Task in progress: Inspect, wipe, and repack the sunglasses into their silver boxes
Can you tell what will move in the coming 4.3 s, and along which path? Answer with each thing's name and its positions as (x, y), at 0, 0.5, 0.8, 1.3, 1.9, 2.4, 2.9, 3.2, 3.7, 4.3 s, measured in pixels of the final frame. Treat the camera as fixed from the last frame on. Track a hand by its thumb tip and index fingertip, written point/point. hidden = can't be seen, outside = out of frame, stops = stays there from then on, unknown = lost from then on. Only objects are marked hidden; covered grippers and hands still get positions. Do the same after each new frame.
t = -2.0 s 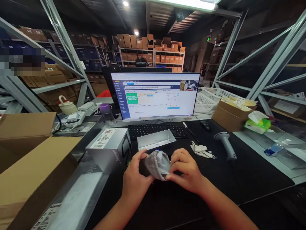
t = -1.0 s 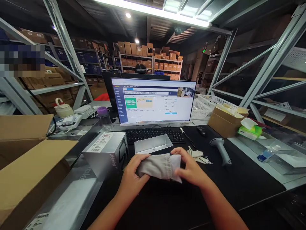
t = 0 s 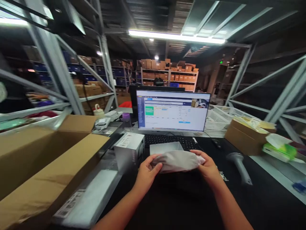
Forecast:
gray fabric pouch: (174, 162) (154, 180) (150, 191) stops
white translucent protective sleeve: (199, 160) (200, 142) (177, 158) (176, 163) (173, 161) (178, 150) (176, 172) (182, 178) (183, 174) (183, 174)
pink sunglasses with mirrored lens: hidden hidden (176, 158) (174, 163) (173, 162) (177, 150) (167, 141) (167, 142) (173, 149) (174, 156)
translucent protective film strip: hidden hidden hidden hidden hidden hidden (168, 145) (166, 146) (173, 154) (201, 175)
left hand: (162, 163)/(161, 156) (139, 195)/(143, 185) (162, 183)/(156, 160) (162, 173)/(159, 170) (160, 172)/(157, 171) (155, 150)/(155, 148) (153, 148)/(154, 144) (152, 151)/(152, 145) (161, 155)/(160, 153) (158, 159)/(161, 158)
right hand: (188, 165)/(189, 152) (211, 150)/(213, 146) (193, 159)/(192, 153) (191, 164)/(198, 167) (190, 161)/(196, 163) (202, 153)/(206, 153) (192, 175)/(186, 175) (192, 182)/(196, 185) (187, 166)/(184, 164) (193, 158)/(189, 164)

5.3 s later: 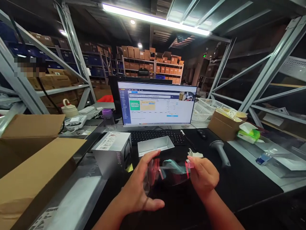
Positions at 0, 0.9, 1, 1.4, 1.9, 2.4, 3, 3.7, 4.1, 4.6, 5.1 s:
pink sunglasses with mirrored lens: (169, 172) hidden hidden hidden (163, 130) (166, 127) (174, 139) (166, 132) (164, 134) (167, 135) (167, 133)
translucent protective film strip: (190, 164) (244, 159) (252, 158) hidden hidden hidden hidden hidden hidden hidden hidden
off-white cleaning cloth: (196, 155) (196, 155) (196, 155) (196, 155) (196, 155) (200, 156) (200, 162) (166, 153) (169, 143) (175, 144) (190, 123)
right hand: (190, 161)/(186, 158) (252, 148)/(257, 155) (263, 147)/(269, 156) unknown

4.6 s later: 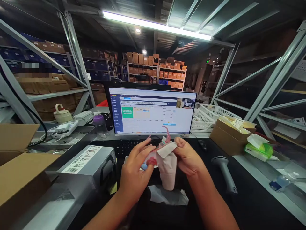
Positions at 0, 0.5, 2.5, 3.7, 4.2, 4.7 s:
pink sunglasses with mirrored lens: (153, 157) (153, 155) (146, 146) (155, 154) (156, 157) (159, 159)
off-white cleaning cloth: (167, 164) (185, 138) (174, 151) (161, 153) (163, 156) (166, 159)
left hand: (149, 157)/(156, 147) (142, 160)/(153, 146) (136, 157)/(137, 139) (152, 158)/(142, 135) (150, 162)/(148, 136) (150, 160)/(153, 139)
right hand: (173, 145)/(183, 147) (195, 141)/(200, 138) (177, 145)/(173, 137) (149, 159)/(150, 159) (164, 148)/(164, 148) (153, 162)/(158, 157)

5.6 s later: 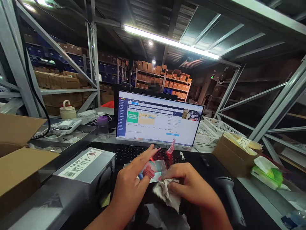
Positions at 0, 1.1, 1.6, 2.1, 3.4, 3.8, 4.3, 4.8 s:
pink sunglasses with mirrored lens: (156, 165) (163, 183) (163, 179) (162, 177) (165, 172) (167, 176) (159, 176) (163, 172)
off-white cleaning cloth: (168, 192) (178, 179) (175, 169) (194, 155) (173, 167) (173, 170) (173, 173) (174, 167)
left hand: (146, 168)/(157, 150) (152, 177)/(169, 174) (151, 174)/(167, 167) (146, 173)/(162, 165) (152, 175)/(166, 159) (151, 179)/(166, 163) (148, 176)/(160, 160) (150, 172)/(164, 161)
right hand: (166, 186)/(159, 185) (175, 192)/(182, 177) (173, 174)/(183, 166) (196, 156)/(200, 154) (176, 170)/(180, 161) (174, 176)/(181, 170) (166, 185)/(179, 179) (177, 180)/(174, 178)

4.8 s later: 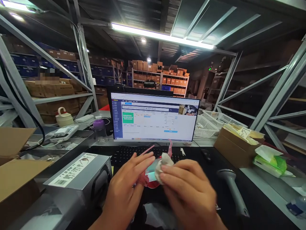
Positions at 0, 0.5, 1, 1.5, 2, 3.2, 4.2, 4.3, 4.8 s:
pink sunglasses with mirrored lens: (153, 172) (155, 172) (155, 168) (156, 179) (158, 183) (156, 161) (163, 161) (164, 161) (161, 157)
off-white cleaning cloth: (164, 167) (166, 160) (168, 153) (194, 152) (196, 158) (176, 171) (167, 177) (168, 178) (177, 160)
left hand: (143, 173)/(155, 160) (142, 173)/(156, 161) (139, 171)/(153, 159) (141, 176)/(157, 167) (145, 176)/(160, 171) (138, 168)/(136, 144) (160, 178)/(160, 187) (157, 182)/(160, 183) (152, 173)/(156, 179)
right hand: (169, 179)/(162, 178) (169, 171)/(159, 169) (175, 162)/(166, 157) (201, 145)/(201, 144) (200, 146)/(199, 146) (171, 167)/(187, 166) (165, 176)/(181, 174) (171, 169)/(183, 171) (184, 144)/(178, 149)

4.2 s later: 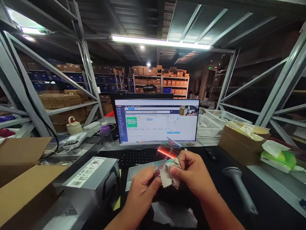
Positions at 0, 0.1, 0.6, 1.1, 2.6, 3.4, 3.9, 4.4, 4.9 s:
pink sunglasses with mirrored lens: (165, 160) (166, 160) (163, 156) (164, 155) (159, 161) (164, 162) (162, 164) (166, 167) (167, 165)
off-white cleaning cloth: (170, 174) (170, 175) (178, 159) (163, 168) (167, 160) (171, 163) (175, 183) (167, 163) (172, 159)
left hand: (164, 175)/(164, 184) (161, 179)/(164, 181) (156, 172)/(160, 177) (156, 171)/(158, 177) (153, 171)/(152, 168) (154, 170)/(156, 169) (155, 169)/(156, 169) (159, 173)/(162, 172) (155, 175)/(161, 175)
right hand: (167, 172)/(182, 171) (172, 166)/(185, 168) (184, 144)/(180, 148) (155, 173)/(171, 173) (176, 154)/(168, 148) (172, 159)/(172, 150) (171, 183)/(168, 177) (166, 161)/(168, 153) (176, 156)/(173, 149)

